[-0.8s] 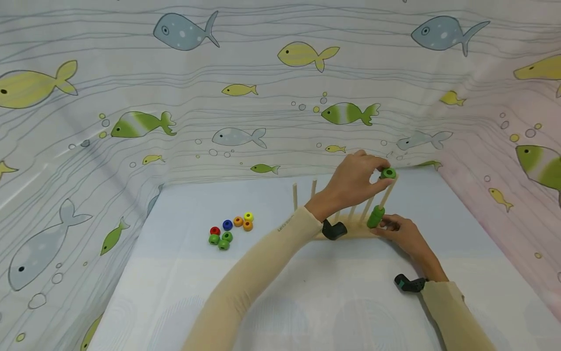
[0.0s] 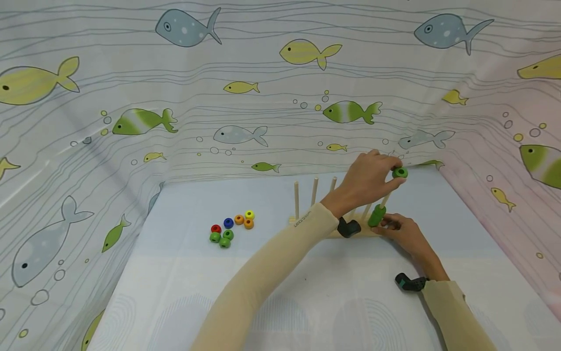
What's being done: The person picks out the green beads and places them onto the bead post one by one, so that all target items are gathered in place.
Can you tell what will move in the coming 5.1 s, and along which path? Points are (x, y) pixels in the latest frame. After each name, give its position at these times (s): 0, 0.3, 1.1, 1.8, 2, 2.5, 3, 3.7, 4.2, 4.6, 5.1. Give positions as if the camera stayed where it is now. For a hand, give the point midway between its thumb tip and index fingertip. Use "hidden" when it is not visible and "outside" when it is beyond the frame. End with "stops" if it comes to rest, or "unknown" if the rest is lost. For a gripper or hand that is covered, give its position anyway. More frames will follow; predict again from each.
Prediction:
green wooden bead: (400, 173) (382, 205) stops
left hand: (399, 174) (400, 171) (370, 168) (338, 167) (330, 169) (315, 173) (300, 182) (282, 199) (263, 210) (250, 221) (234, 234)

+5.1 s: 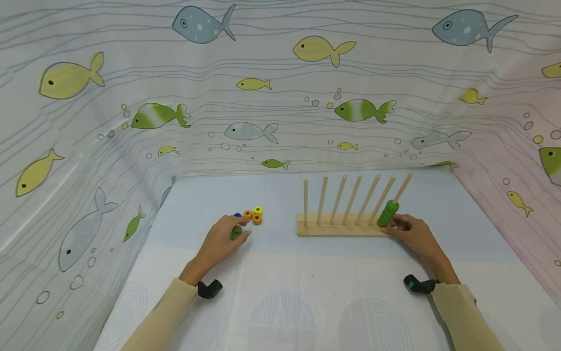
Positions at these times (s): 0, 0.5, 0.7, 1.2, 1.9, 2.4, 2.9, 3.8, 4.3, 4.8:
green wooden bead: (232, 237) (232, 237) (231, 237) (233, 242) (234, 241) (235, 239) (236, 234) (236, 222) (242, 214) (255, 201)
left hand: (243, 229) (230, 237) (229, 240) (231, 247) (233, 245) (232, 243) (234, 237) (240, 224) (243, 216) (259, 203)

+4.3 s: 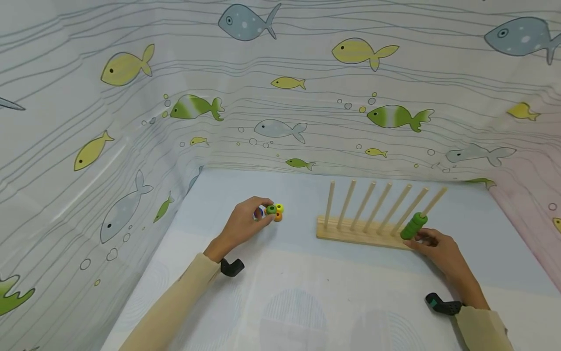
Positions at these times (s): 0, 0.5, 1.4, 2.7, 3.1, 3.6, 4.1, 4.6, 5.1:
green wooden bead: (272, 210) (287, 198) (317, 179) (362, 169) (379, 174) (404, 176) (428, 179) (439, 184) (445, 185)
left hand: (268, 212) (285, 200) (316, 183) (361, 171) (378, 176) (404, 179) (429, 181) (441, 187) (448, 188)

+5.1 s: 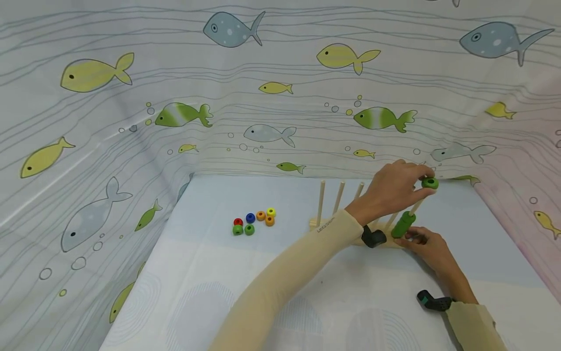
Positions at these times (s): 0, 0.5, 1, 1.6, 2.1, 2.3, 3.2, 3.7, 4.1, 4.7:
green wooden bead: (430, 183) (412, 211) stops
left hand: (432, 185) (432, 186) (407, 182) (362, 174) (325, 173) (311, 174) (272, 196) (252, 210) (237, 222) (229, 231)

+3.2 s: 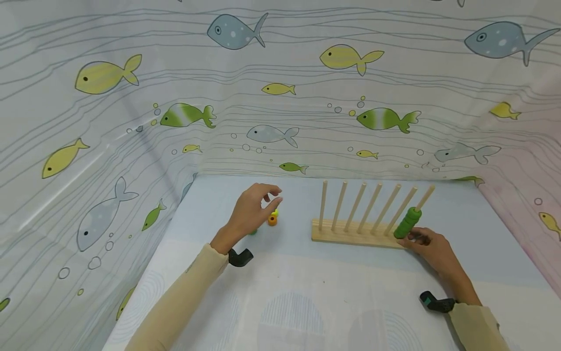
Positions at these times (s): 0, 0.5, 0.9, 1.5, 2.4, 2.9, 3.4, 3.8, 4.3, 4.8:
green wooden bead: (240, 230) (240, 230) (240, 230) (240, 230) (242, 236) (241, 236) (241, 231) (244, 228) (251, 221) (259, 213)
left hand: (275, 197) (255, 211) (241, 222) (233, 231) (237, 240) (238, 239) (237, 234) (240, 230) (247, 223) (257, 215)

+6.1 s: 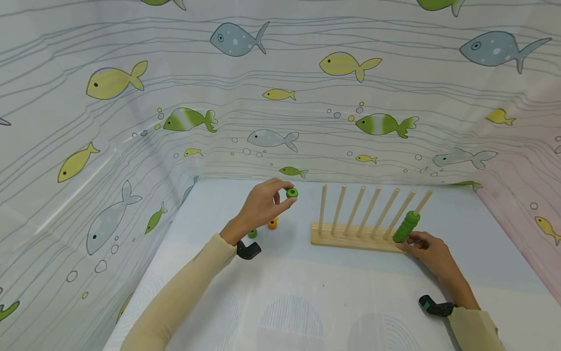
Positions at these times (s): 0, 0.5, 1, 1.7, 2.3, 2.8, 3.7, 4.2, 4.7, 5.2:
green wooden bead: (292, 193) (308, 180) (322, 170) (356, 172) (394, 181) (421, 188) (431, 191) (417, 211) stops
left hand: (289, 195) (306, 183) (321, 173) (355, 174) (395, 183) (423, 189) (435, 189) (422, 184) (396, 180) (362, 177)

